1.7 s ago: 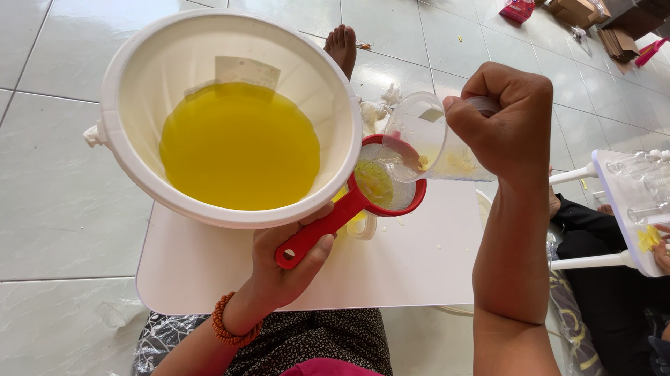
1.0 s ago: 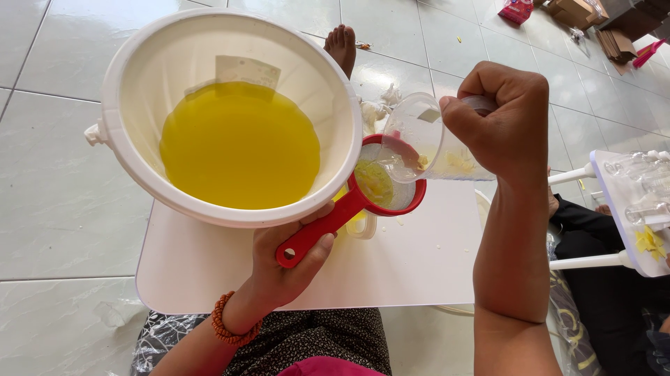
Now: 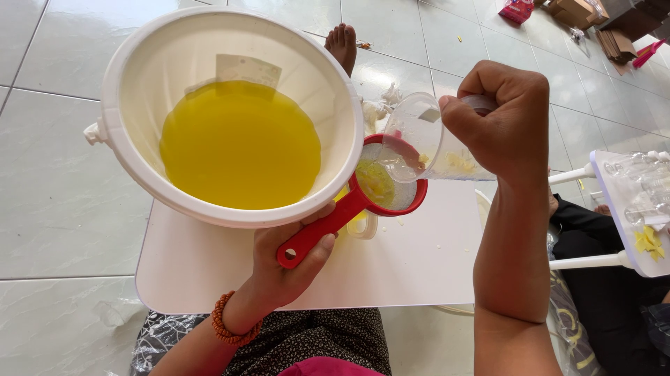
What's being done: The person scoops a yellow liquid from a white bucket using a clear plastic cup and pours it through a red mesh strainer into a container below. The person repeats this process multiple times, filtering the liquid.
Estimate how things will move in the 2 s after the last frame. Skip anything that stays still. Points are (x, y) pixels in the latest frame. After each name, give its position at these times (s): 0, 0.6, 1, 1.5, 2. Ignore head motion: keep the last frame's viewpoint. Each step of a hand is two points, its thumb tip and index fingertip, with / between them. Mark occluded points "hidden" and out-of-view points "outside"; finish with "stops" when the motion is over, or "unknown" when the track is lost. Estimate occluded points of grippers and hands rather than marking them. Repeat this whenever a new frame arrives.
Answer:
clear plastic measuring cup: (437, 140) (436, 141) (434, 141) (430, 145) (427, 152)
right hand: (446, 105)/(463, 110) (445, 104)/(462, 112) (442, 104)/(461, 112) (431, 112)/(452, 113) (425, 126)/(451, 129)

